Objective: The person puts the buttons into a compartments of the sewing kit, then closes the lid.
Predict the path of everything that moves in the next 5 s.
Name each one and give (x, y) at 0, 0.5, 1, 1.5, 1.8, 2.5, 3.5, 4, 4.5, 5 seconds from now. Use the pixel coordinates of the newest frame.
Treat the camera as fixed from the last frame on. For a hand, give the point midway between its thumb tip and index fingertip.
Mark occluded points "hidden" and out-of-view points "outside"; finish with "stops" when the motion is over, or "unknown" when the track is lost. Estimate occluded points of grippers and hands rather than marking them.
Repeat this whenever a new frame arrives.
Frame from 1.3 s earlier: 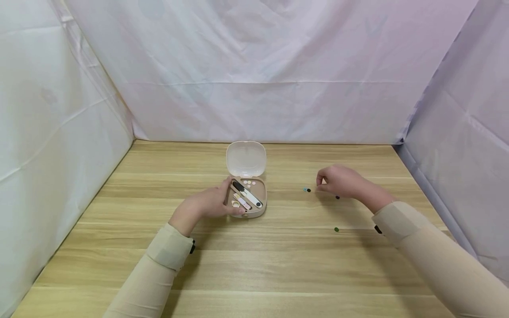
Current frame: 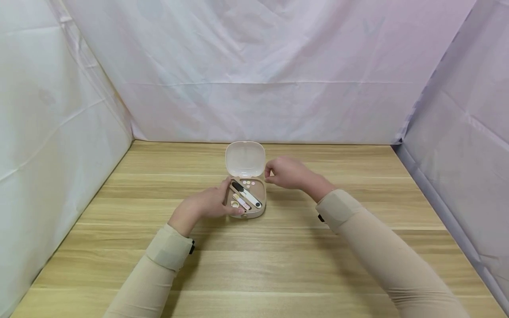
right hand: (268, 181) (258, 186) (252, 189) (255, 187) (257, 187) (271, 184) (314, 182) (320, 185) stops

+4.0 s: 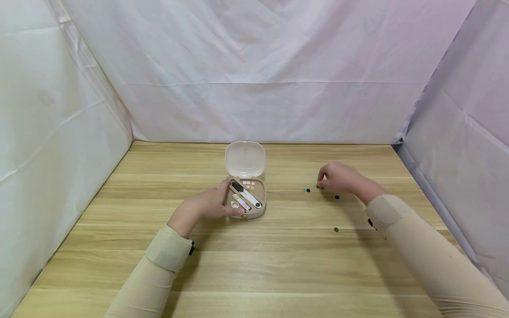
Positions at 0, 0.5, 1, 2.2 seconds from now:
right hand: (320, 185) (320, 188) (319, 189) (296, 181)

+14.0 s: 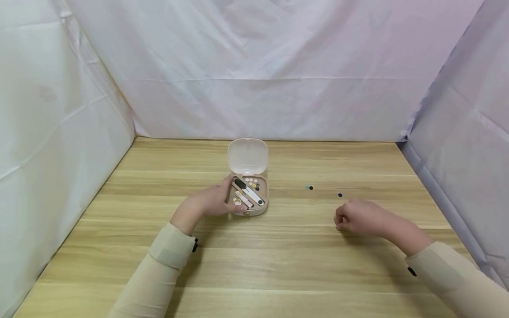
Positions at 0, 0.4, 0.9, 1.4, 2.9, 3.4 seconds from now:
green button: (339, 228) (338, 227) (338, 227) hidden hidden (260, 180)
right hand: (340, 230) (340, 231) (341, 231) (333, 229) (262, 180) (261, 178)

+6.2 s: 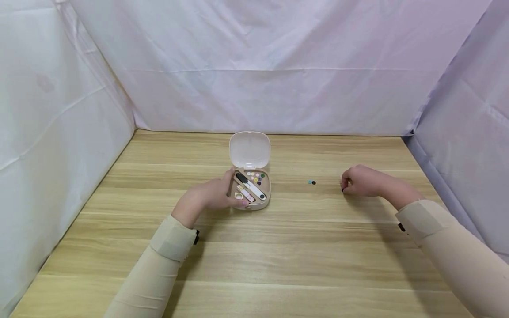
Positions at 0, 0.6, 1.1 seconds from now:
navy blue button: (343, 190) (332, 184) (301, 176)
right hand: (346, 192) (335, 187) (305, 177)

